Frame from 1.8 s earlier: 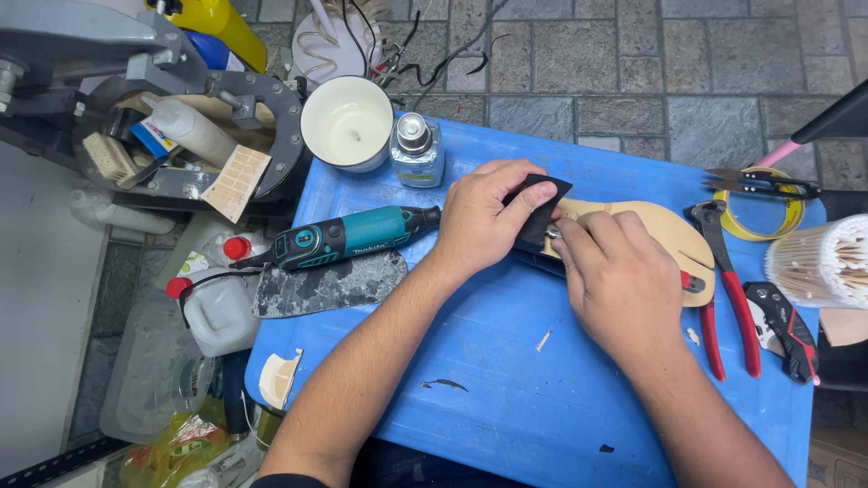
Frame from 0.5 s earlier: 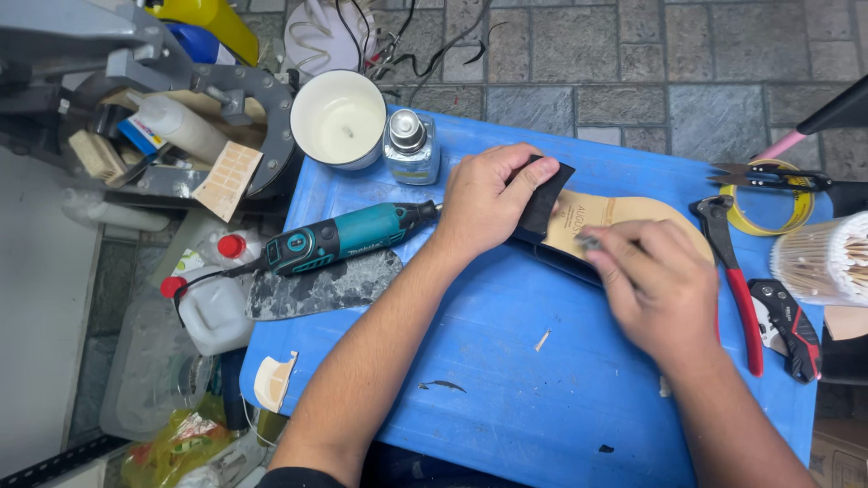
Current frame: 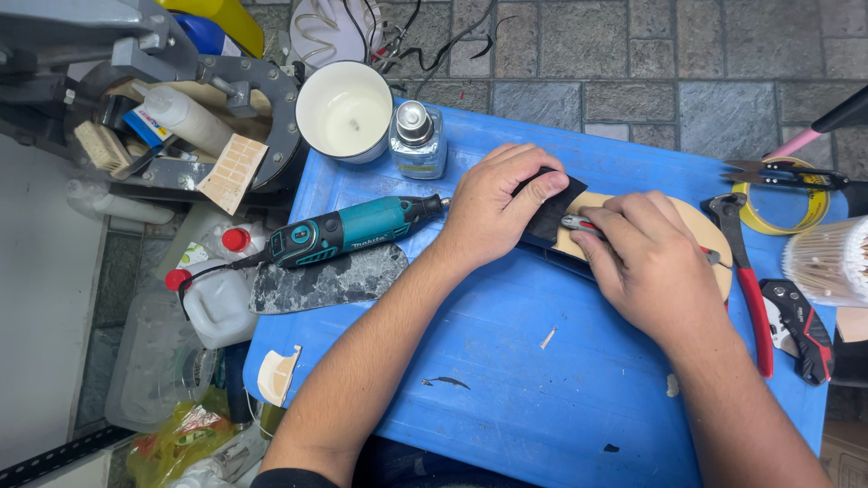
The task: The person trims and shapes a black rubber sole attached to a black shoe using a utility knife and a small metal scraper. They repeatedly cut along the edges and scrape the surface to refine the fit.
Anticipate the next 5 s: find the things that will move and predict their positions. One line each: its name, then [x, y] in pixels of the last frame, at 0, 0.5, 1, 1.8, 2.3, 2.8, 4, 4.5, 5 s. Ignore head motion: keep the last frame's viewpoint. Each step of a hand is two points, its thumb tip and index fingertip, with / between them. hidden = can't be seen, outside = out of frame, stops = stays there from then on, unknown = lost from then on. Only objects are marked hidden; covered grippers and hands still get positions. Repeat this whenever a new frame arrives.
black shoe with tan sole and rubber heel: [583, 210] [566, 248] [571, 221] [580, 220] [583, 225] [575, 251] [581, 235] [569, 260] [565, 266]
red and gray utility knife: [586, 226] [572, 231] [570, 236] [570, 243] [575, 249] [598, 228] [578, 268] [582, 229] [571, 238]
left hand: [565, 177]/[558, 178] [560, 189]/[558, 187] [558, 186]/[556, 187] [557, 185]/[556, 188] [560, 188]/[556, 190] [556, 192]/[555, 192] [557, 192]/[552, 194] [558, 200]/[557, 200] [560, 200]/[559, 199]
right hand: [578, 234]/[589, 215] [560, 238]/[577, 221] [566, 245]/[576, 229] [570, 254]/[580, 238] [577, 259]/[583, 243] [584, 233]/[602, 216] [574, 274]/[584, 254] [573, 239]/[589, 221] [564, 246]/[579, 228]

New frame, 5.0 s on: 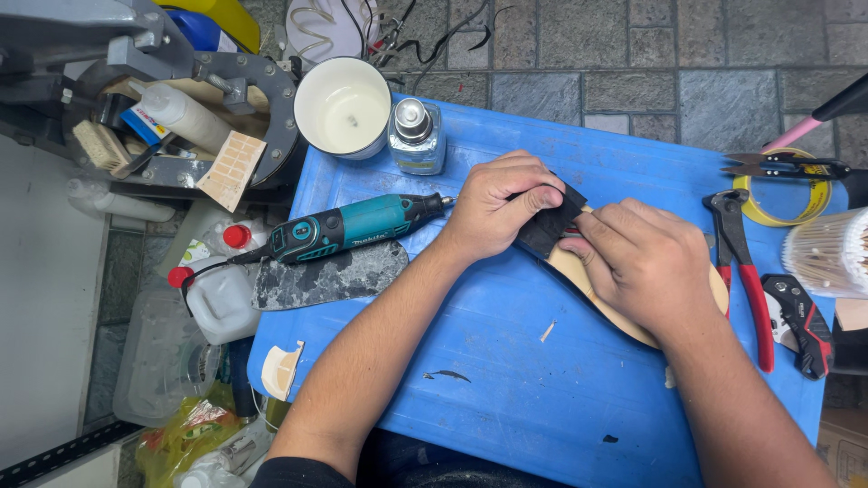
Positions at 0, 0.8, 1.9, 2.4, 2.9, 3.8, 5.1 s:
black shoe with tan sole and rubber heel: [567, 263] [587, 236] [561, 290] [531, 230] [555, 272] [593, 256] [608, 246]
red and gray utility knife: [572, 235] [578, 261] [624, 291] [558, 256] [569, 217] [698, 260] [653, 357]
left hand: [561, 197]/[560, 196] [566, 221]/[558, 215] [517, 291]/[507, 331] [534, 286]/[536, 315] [538, 276]/[539, 307] [538, 263]/[551, 288] [545, 270]/[553, 292]
right hand: [566, 243]/[581, 224] [588, 270]/[589, 251] [574, 312]/[615, 274] [525, 268]/[561, 221] [532, 222]/[564, 200] [683, 255]/[685, 232] [594, 321]/[591, 296]

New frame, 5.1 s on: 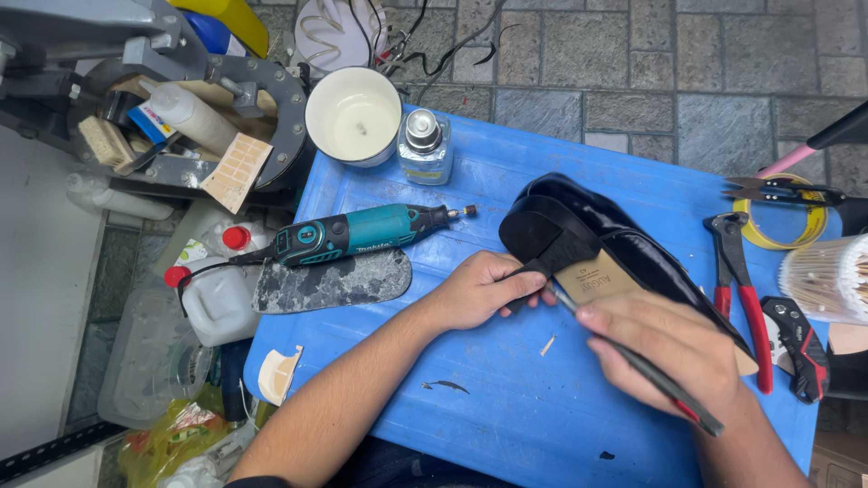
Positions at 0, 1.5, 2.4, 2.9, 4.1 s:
black shoe with tan sole and rubber heel: [604, 258] [599, 241] [596, 239] [596, 245] [660, 287]
red and gray utility knife: [644, 366] [637, 285] [631, 283] [639, 293] [559, 216]
left hand: [541, 279]/[548, 301] [539, 284]/[550, 300] [535, 286]/[551, 299] [530, 284]/[542, 301] [537, 262]/[534, 295]
right hand: [588, 329]/[586, 304] [604, 284]/[588, 268] [596, 283]/[583, 266] [602, 292]/[592, 279] [500, 230]/[557, 193]

